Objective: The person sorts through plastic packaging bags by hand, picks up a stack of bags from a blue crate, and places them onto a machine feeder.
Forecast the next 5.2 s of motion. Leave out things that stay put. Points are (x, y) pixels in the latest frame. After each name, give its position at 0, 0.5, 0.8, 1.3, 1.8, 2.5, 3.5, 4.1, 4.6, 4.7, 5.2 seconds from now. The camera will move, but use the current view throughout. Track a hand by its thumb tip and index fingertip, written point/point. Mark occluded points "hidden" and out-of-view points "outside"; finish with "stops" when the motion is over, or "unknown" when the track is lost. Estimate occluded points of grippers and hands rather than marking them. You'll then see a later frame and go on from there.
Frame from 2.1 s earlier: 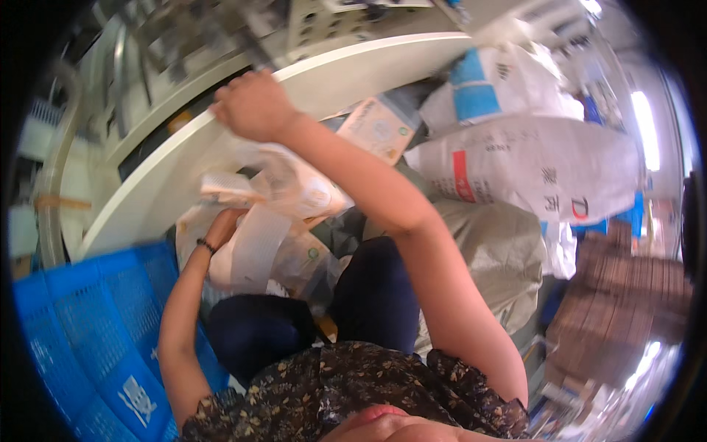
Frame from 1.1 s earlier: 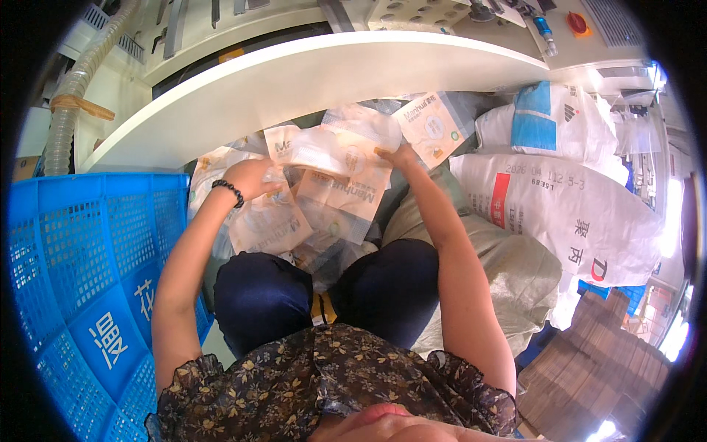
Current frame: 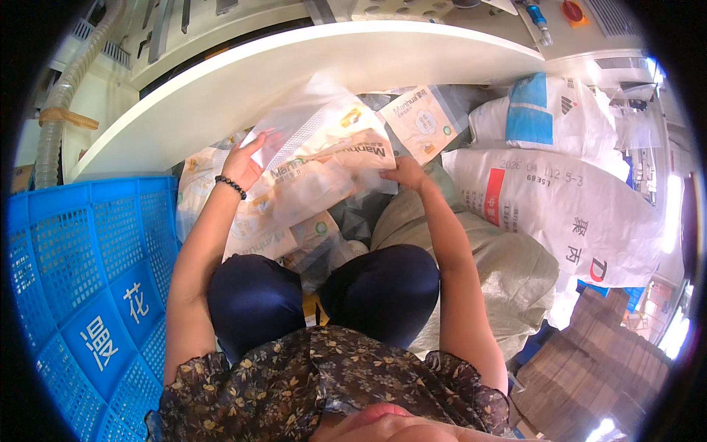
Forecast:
peach printed plastic bag: (323, 138) (339, 151) (331, 163) (340, 167) (333, 166) (346, 165) (336, 171) (331, 173) (329, 176) (328, 177) (334, 178)
left hand: (262, 135)/(271, 129) (273, 178)/(281, 177) (276, 181)/(275, 181) (289, 168)/(284, 153) (268, 149)/(270, 147) (317, 157)/(319, 153) (277, 158)/(270, 167) (265, 158)/(267, 162) (262, 155)/(264, 147) (254, 152)/(255, 149) (263, 162)/(261, 150)
right hand: (383, 173)/(384, 163) (404, 154)/(405, 148) (386, 163)/(384, 156) (396, 180)/(395, 172) (393, 180)/(398, 181) (324, 156)/(338, 155) (383, 168)/(410, 158) (390, 180)/(401, 176) (392, 182)/(399, 180) (392, 183)/(399, 180) (388, 186)/(398, 186)

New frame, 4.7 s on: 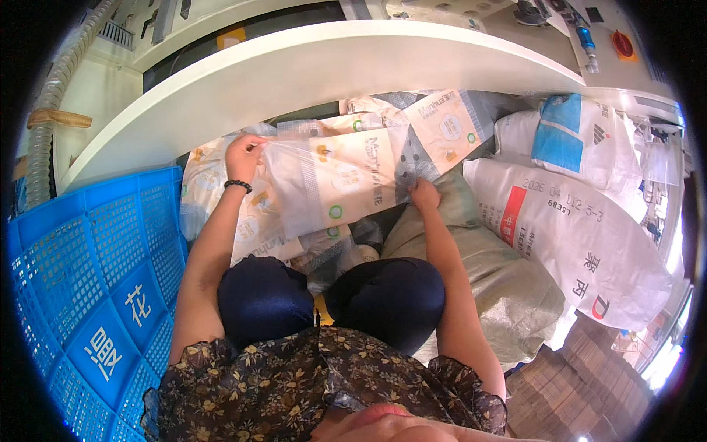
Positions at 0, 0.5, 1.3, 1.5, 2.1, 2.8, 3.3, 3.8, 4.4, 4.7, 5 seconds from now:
peach printed plastic bag: (446, 129) (446, 129) (455, 125) (466, 114) (363, 207) (389, 174) (347, 172) (344, 181) (349, 176) (348, 175) (356, 171)
left hand: (265, 147)/(266, 144) (275, 157)/(273, 144) (310, 195)/(318, 188) (319, 169)/(323, 162) (270, 120)/(325, 131) (280, 144)/(299, 151) (298, 158)/(290, 130) (336, 164)/(333, 123) (281, 163)/(282, 145) (276, 154)/(271, 144) (308, 161)/(287, 150)
right hand: (408, 188)/(415, 185) (404, 190)/(414, 191) (441, 159)/(444, 152) (471, 151)/(473, 147) (458, 232)/(438, 233) (475, 168)/(464, 158) (425, 167)/(431, 160) (337, 159)/(346, 157) (350, 181)/(350, 158) (340, 203)/(340, 176) (340, 190)/(336, 172)

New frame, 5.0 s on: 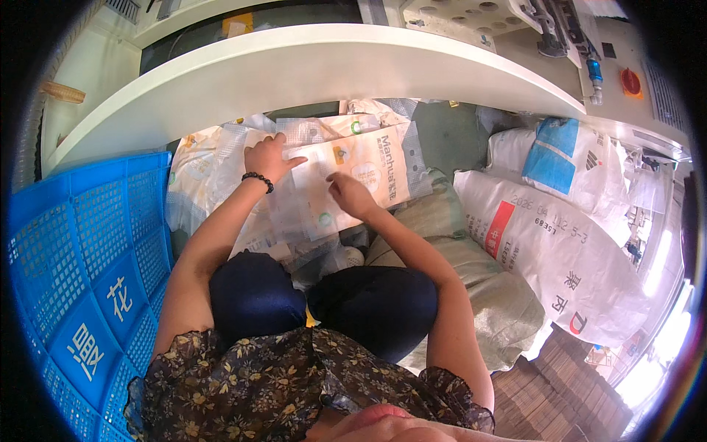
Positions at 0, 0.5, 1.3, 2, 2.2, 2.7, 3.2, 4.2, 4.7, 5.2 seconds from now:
peach printed plastic bag: (351, 177) (346, 202) (350, 211) (326, 231) (326, 231) hidden hidden hidden hidden hidden
peach printed plastic bag: hidden hidden (298, 166) (341, 174) (348, 176) (370, 186) (351, 188) (355, 191) (350, 192) (358, 187)
left hand: (301, 161)/(280, 147) (307, 188)/(321, 177) (309, 204)/(326, 194) (270, 133)/(289, 128) (283, 147)/(290, 141) (288, 168)/(290, 180) (292, 165)/(287, 174) (282, 141)/(290, 129) (274, 146)/(279, 142) (300, 172)/(302, 157)
right hand: (331, 192)/(328, 173) (354, 163)/(342, 153) (328, 144)/(318, 134) (436, 224)/(417, 212) (435, 209)/(428, 198) (455, 159)/(452, 161) (430, 162)/(431, 163) (435, 173)/(439, 180) (433, 173)/(434, 177) (424, 143)/(430, 147)

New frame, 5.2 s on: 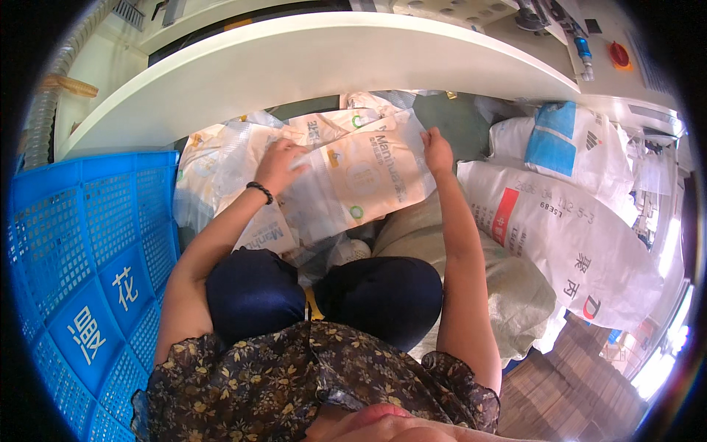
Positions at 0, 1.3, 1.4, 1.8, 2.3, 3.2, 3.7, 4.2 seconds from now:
peach printed plastic bag: (331, 126) (339, 126) (340, 127) (346, 130) (348, 153) (382, 171) (357, 245) (349, 175)
left hand: (303, 167)/(305, 153) (305, 121)/(301, 120) (311, 118)/(307, 118) (316, 132)/(323, 130) (279, 115)/(296, 98) (292, 144)/(291, 138) (260, 116)/(305, 135) (269, 129)/(287, 128)
right hand: (423, 135)/(430, 138) (355, 197)/(344, 175) (359, 197)/(348, 174) (355, 197)/(346, 176) (356, 171)/(342, 164) (438, 129)/(442, 121) (475, 210)/(470, 193) (475, 201)/(452, 175)

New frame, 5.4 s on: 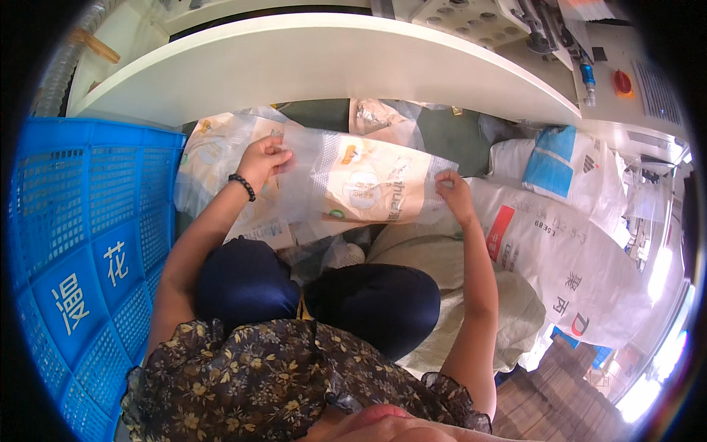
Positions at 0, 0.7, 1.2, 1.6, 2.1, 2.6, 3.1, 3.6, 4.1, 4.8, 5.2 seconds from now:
peach printed plastic bag: (362, 180) (348, 190) (348, 190) (348, 190) (348, 190) (348, 190) (348, 190) (348, 190) hidden hidden hidden
peach printed plastic bag: (252, 149) (259, 144) (244, 138) (283, 144) (335, 148) (352, 180) (371, 187) (382, 204) (358, 179) (352, 176) (359, 173)
peach printed plastic bag: (261, 215) (261, 215) (261, 215) (261, 215) (261, 215) (261, 215) (261, 215) (261, 215) (261, 215) (261, 215) (248, 194)
left hand: (288, 153)/(287, 144) (245, 137)/(232, 131) (221, 129)/(219, 121) (289, 122)/(294, 115) (272, 152)/(269, 156) (282, 165)/(290, 162) (320, 180)/(314, 178) (324, 175)/(325, 165) (317, 147)/(304, 152) (284, 185)/(278, 191) (241, 177)/(232, 172)
right hand: (439, 186)/(437, 180) (369, 204)/(360, 183) (368, 202)/(360, 183) (322, 159)/(314, 139) (380, 165)/(376, 152) (402, 199)/(393, 183) (413, 208)/(408, 198) (426, 239)/(419, 217) (434, 198)/(429, 187) (410, 177)/(417, 162) (356, 206)/(352, 186)

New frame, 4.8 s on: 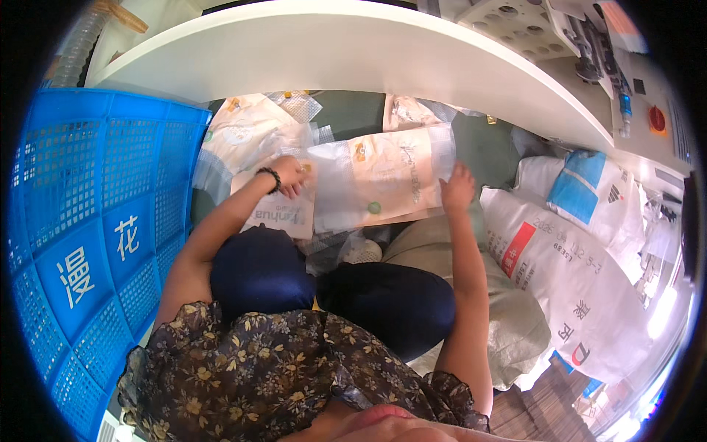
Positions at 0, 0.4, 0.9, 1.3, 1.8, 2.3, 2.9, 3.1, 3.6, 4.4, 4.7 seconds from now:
peach printed plastic bag: (276, 199) (269, 182) (317, 144) (334, 145) (355, 165) (369, 170) (387, 178) (380, 176) stops
left hand: (307, 174)/(300, 180) (264, 162)/(254, 156) (272, 110)/(281, 108) (216, 114)/(238, 126) (292, 140)/(308, 130) (304, 168)/(320, 128) (321, 196)/(330, 175) (317, 177)/(315, 178) (321, 169)/(315, 151) (258, 155)/(252, 131) (250, 163)/(260, 147)
right hand: (437, 179)/(445, 164) (378, 203)/(377, 183) (358, 172)/(360, 151) (389, 172)/(378, 154) (416, 166)/(409, 152) (444, 181)/(421, 173) (443, 185)/(464, 159) (432, 184)/(446, 157) (430, 186)/(434, 167) (437, 181)/(442, 164) (379, 172)/(377, 153)

